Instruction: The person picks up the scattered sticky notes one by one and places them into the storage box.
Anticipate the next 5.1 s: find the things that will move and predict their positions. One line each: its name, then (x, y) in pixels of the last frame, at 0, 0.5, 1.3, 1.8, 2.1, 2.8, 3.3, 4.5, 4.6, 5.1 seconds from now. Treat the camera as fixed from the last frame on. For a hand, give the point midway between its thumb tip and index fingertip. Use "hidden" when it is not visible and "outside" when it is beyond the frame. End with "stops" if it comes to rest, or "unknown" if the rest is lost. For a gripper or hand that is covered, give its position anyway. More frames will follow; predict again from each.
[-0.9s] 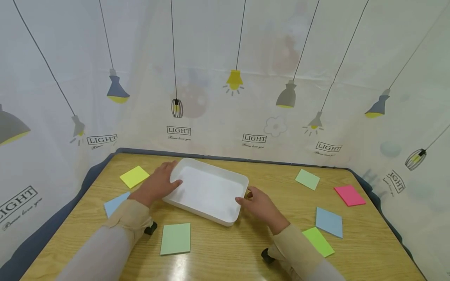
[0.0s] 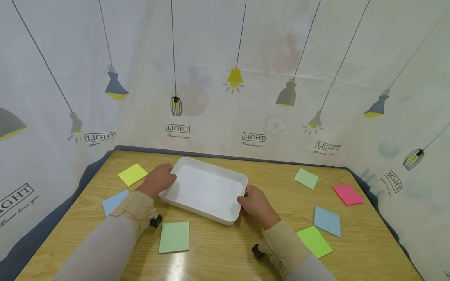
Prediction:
white rectangular storage tray: (206, 190) (206, 191) (218, 193) (229, 195) (233, 196) (246, 197) (252, 198) stops
left hand: (175, 170) (176, 173) (185, 180) (194, 182) (198, 185) (209, 187) (215, 188) stops
right hand: (240, 192) (243, 193) (256, 194) (265, 195) (269, 195) (280, 193) (288, 191) (285, 188) (285, 188) (289, 182)

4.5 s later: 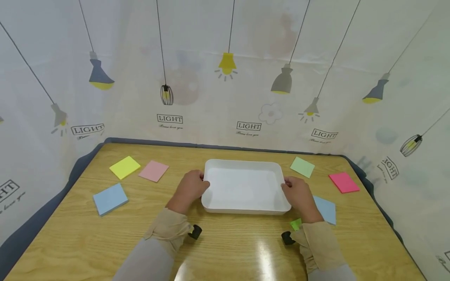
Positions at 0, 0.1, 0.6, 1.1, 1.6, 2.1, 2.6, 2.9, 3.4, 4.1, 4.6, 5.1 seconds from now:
lime green sticky note pad: (297, 224) (297, 224) (297, 224) (297, 224) (297, 224) (310, 231) (309, 233) (309, 232) (308, 229) (298, 219) (277, 192) (262, 181)
right hand: (281, 178) (280, 178) (284, 173) (299, 182) (304, 207) (302, 223) (303, 224) (303, 224) (303, 219) (302, 208) (288, 190) (271, 177)

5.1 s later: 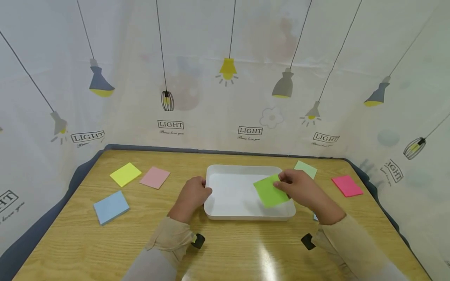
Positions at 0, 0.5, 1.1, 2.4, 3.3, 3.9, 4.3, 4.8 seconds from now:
lime green sticky note pad: (271, 191) (250, 186) (228, 183) (219, 189) stops
right hand: (274, 182) (253, 177) (234, 176) (228, 184) (229, 189) (229, 188) (230, 184) (238, 182)

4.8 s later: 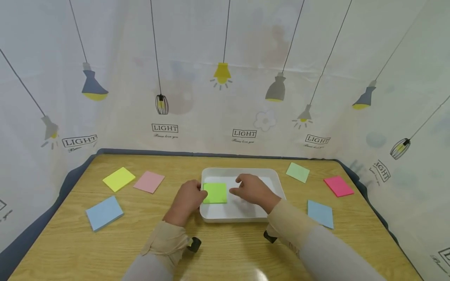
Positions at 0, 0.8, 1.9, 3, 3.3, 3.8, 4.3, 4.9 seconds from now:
light blue sticky note pad: (320, 214) (320, 214) (320, 214) (320, 215) (321, 215) (322, 217) (324, 210) (315, 189)
right hand: (233, 184) (280, 177) (308, 202) (309, 209) (311, 207) (313, 206) (316, 199) (314, 181)

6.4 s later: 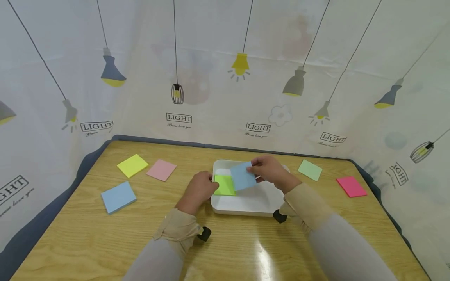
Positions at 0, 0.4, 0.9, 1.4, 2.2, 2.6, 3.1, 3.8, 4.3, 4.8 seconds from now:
light blue sticky note pad: (243, 176) (234, 179) (227, 180) stops
right hand: (247, 167) (241, 172) (234, 175) (233, 177) (234, 177) (235, 176) (240, 174) (258, 169) (283, 166) (316, 166)

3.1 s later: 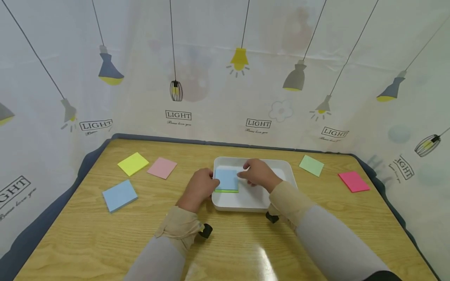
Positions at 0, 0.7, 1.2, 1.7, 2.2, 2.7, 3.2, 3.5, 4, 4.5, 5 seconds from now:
right hand: (241, 171) (259, 166) (284, 162) (318, 162) (341, 165) (350, 172) (349, 175) (348, 175) (346, 177) (351, 175) (351, 168)

